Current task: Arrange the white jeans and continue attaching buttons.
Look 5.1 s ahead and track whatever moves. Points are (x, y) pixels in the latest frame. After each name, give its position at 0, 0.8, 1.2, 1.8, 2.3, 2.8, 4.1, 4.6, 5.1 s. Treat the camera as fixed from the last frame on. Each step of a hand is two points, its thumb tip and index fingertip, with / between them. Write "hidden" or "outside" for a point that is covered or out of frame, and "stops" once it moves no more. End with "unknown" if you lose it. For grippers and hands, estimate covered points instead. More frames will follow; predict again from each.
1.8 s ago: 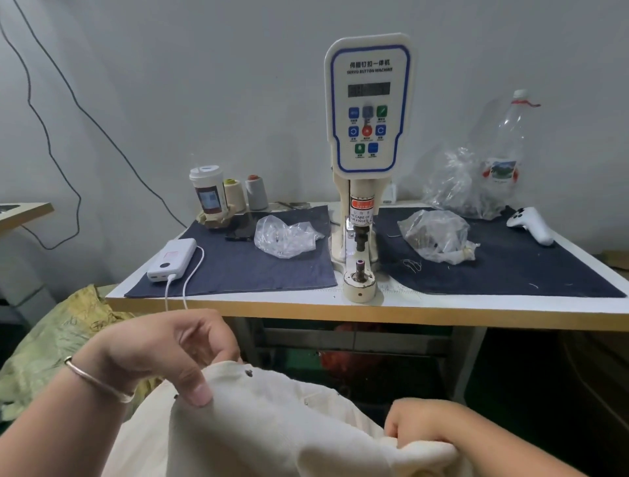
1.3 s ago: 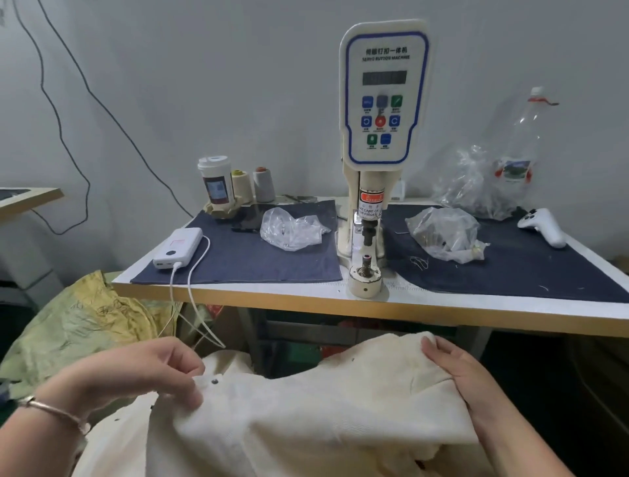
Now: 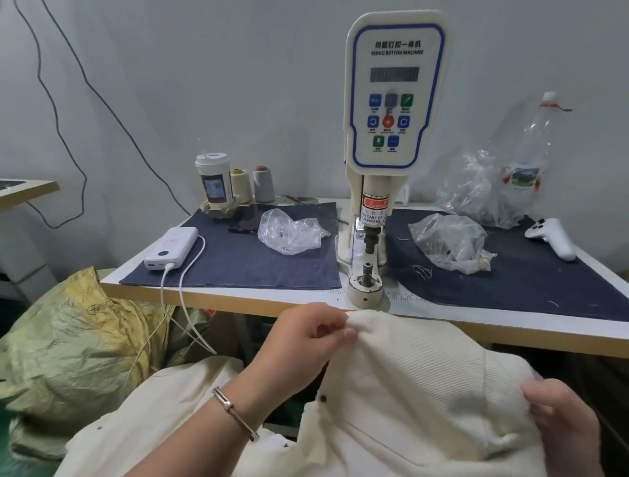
white jeans: hidden (363, 368) (303, 332) (319, 333) stops
small metal button cap: hidden hidden hidden hidden hidden hidden (438, 255) (378, 254) (371, 253)

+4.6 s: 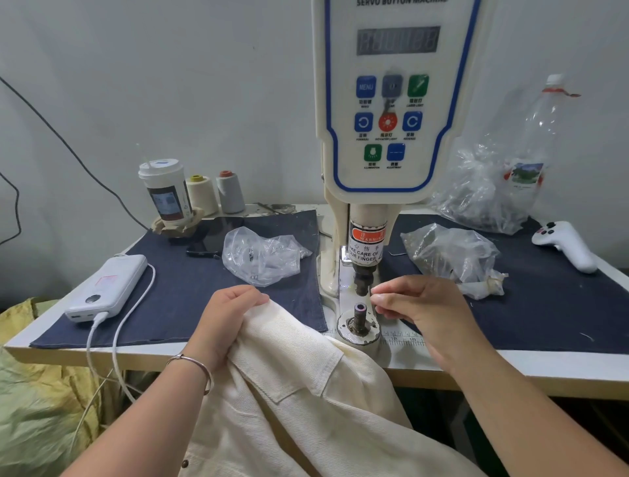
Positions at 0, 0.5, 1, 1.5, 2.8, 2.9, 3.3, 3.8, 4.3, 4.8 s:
white jeans: (300, 413) (299, 412) (299, 411) (275, 391) (267, 375) (266, 380) (263, 381) (263, 383) (269, 386) (264, 424)
left hand: (268, 297)/(240, 308) (268, 295)/(241, 309) (269, 294)/(244, 311) (266, 294)/(245, 312) (264, 293)/(243, 312) (264, 293)/(242, 311) (261, 293)/(240, 313) (261, 293)/(238, 310) (260, 294)/(244, 315) (263, 294)/(257, 312)
right hand: (372, 301)/(370, 293) (364, 300)/(363, 290) (377, 302)/(375, 282) (266, 290)/(258, 280) (260, 256)/(250, 255) (258, 253)/(249, 256) (251, 257)/(246, 256) (253, 260)/(246, 263) (249, 246)/(241, 248) (227, 322)/(228, 322)

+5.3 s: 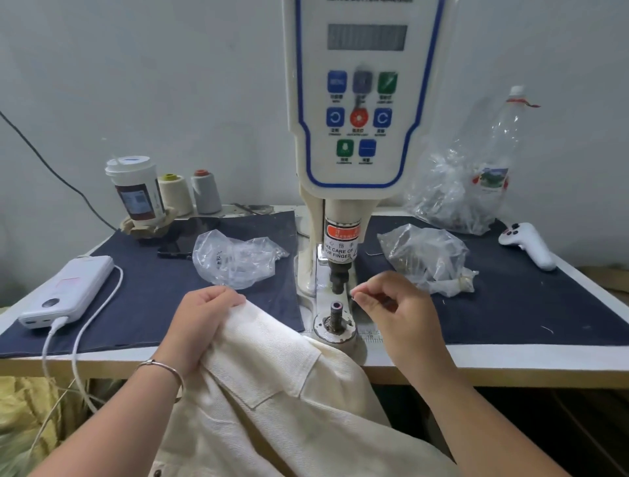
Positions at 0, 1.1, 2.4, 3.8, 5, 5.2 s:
white jeans: (280, 413) (272, 419) (364, 429) (334, 390) (343, 416) outside
small metal button cap: hidden hidden hidden hidden (349, 325) (359, 356)
left hand: (245, 296)/(222, 311) (249, 296)/(228, 317) (318, 327)/(308, 343) (306, 308)/(301, 319) (313, 324)/(309, 339) (312, 349)/(309, 371)
right hand: (355, 296)/(355, 298) (368, 301)/(364, 302) (407, 336)/(406, 346) (374, 312)/(378, 319) (394, 326)/(408, 336) (422, 379)/(412, 367)

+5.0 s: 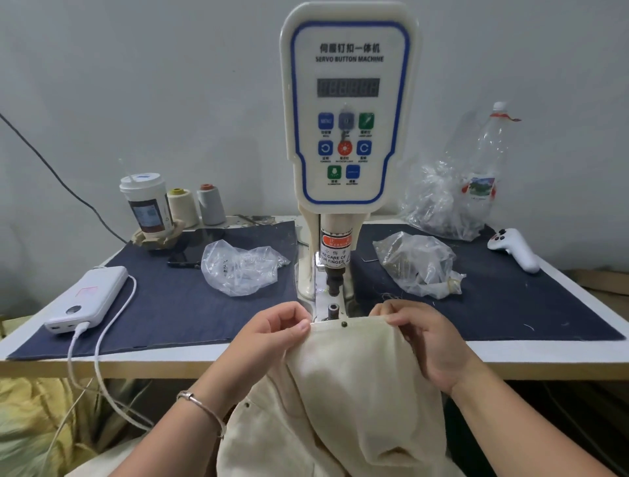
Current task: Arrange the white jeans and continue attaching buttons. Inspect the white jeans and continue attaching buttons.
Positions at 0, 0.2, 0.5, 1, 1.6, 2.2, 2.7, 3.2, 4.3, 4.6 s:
white jeans: (339, 403) (347, 444) outside outside outside hidden hidden outside outside outside
small metal button cap: (344, 324) (350, 347) hidden hidden hidden hidden hidden hidden hidden hidden
left hand: (312, 323)/(309, 337) (310, 341)/(308, 360) (334, 374)/(334, 399) outside outside unknown
right hand: (384, 323)/(396, 332) (404, 365)/(397, 357) outside/(325, 398) (241, 450)/(243, 404) outside unknown

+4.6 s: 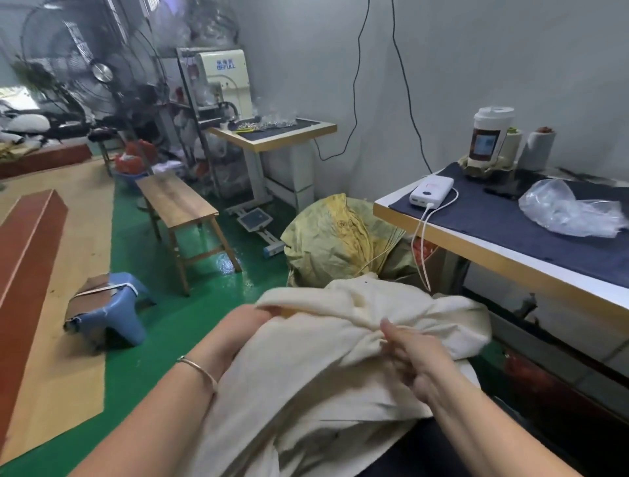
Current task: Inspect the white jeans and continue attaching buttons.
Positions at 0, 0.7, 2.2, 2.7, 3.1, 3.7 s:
white jeans: (324, 369) (351, 373) (360, 374) stops
left hand: (285, 316)/(284, 325) (340, 372)/(328, 336) (301, 420)/(298, 383) (304, 426)/(297, 393) (341, 379)/(331, 369) unknown
right hand: (379, 318)/(391, 339) (334, 337)/(334, 315) (316, 368)/(313, 338) (321, 387)/(319, 358) (404, 384)/(393, 348) unknown

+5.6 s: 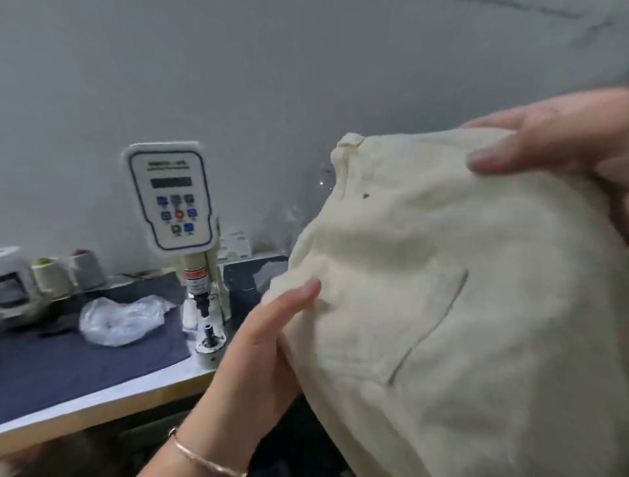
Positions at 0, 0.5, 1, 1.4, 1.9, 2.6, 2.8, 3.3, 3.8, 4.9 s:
white jeans: hidden (114, 465) (87, 454) (132, 427) (44, 455) (125, 411) (126, 409) (125, 409) (127, 410) (130, 426)

